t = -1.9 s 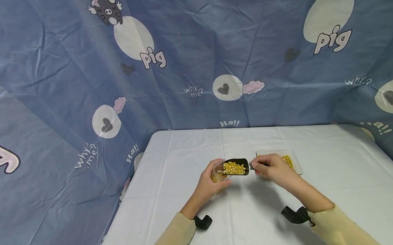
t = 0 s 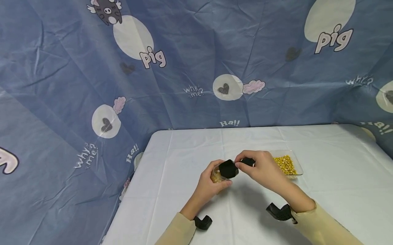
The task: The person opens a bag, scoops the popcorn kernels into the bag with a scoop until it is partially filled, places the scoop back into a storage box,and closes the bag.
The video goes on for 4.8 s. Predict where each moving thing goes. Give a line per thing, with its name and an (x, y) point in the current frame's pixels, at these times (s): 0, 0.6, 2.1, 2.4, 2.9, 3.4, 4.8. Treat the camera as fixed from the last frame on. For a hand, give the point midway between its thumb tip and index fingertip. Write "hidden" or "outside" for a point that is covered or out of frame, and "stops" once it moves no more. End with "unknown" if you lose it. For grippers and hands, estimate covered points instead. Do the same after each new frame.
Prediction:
black plastic scoop: (233, 167) (238, 164) (288, 158) (295, 161) (294, 164) (289, 164) (281, 166)
right hand: (231, 164) (240, 160) (288, 155) (294, 156) (293, 159) (289, 159) (281, 164)

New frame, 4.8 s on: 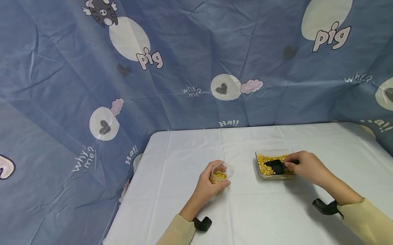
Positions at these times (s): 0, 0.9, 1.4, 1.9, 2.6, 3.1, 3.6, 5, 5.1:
black plastic scoop: (280, 166) (284, 164) (285, 162) (285, 161) (276, 161) (264, 163) (253, 164) (235, 170) (233, 170)
right hand: (279, 164) (288, 163) (290, 161) (291, 160) (282, 159) (270, 161) (258, 162) (238, 168) (236, 168)

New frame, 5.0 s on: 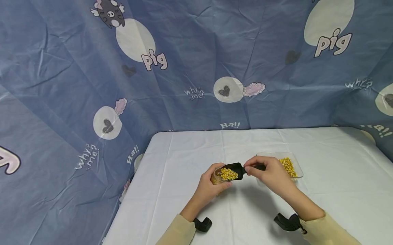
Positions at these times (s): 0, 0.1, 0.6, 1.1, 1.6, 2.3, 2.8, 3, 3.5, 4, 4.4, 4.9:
black plastic scoop: (237, 171) (235, 171) (234, 171) (238, 167) (252, 159) (274, 158) (288, 160) (293, 161) (289, 162) (285, 162) (284, 162) (278, 164)
right hand: (240, 169) (238, 169) (234, 169) (240, 163) (255, 156) (277, 154) (290, 156) (294, 156) (290, 157) (286, 157) (284, 157) (278, 164)

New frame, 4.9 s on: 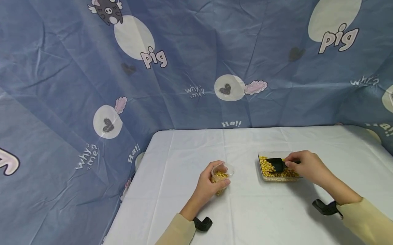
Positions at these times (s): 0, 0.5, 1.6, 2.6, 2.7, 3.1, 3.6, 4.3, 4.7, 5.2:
black plastic scoop: (280, 164) (280, 165) (288, 161) (288, 161) (286, 162) (281, 163) (274, 165) (256, 166) (248, 167) (241, 168)
right hand: (280, 163) (281, 164) (294, 159) (293, 161) (292, 161) (286, 163) (279, 164) (262, 164) (254, 165) (244, 165)

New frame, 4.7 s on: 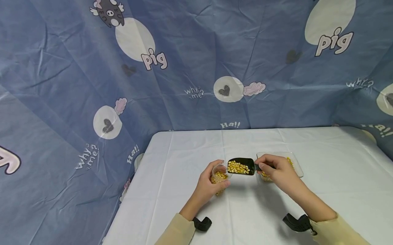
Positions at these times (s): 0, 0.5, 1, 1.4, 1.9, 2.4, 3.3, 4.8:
black plastic scoop: (247, 167) (240, 168) (232, 167) (233, 166) (238, 164) (256, 157) (280, 156) (278, 165)
right hand: (253, 165) (243, 165) (230, 162) (232, 161) (241, 158) (259, 151) (283, 151) (283, 161)

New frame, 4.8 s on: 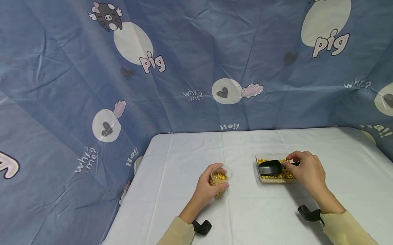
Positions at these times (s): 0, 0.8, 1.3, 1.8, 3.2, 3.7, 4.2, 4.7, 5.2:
small clear plastic bag: (220, 180) (220, 179) (220, 179) (220, 180) (219, 182) (219, 183) (218, 183) (220, 184) (228, 182)
left hand: (221, 174) (221, 174) (221, 174) (221, 174) (214, 168) (217, 169) (214, 167) (213, 169) (212, 169)
right hand: (281, 163) (288, 156) (280, 153) (257, 159) (222, 185) (222, 191) (224, 187) (229, 182) (236, 173)

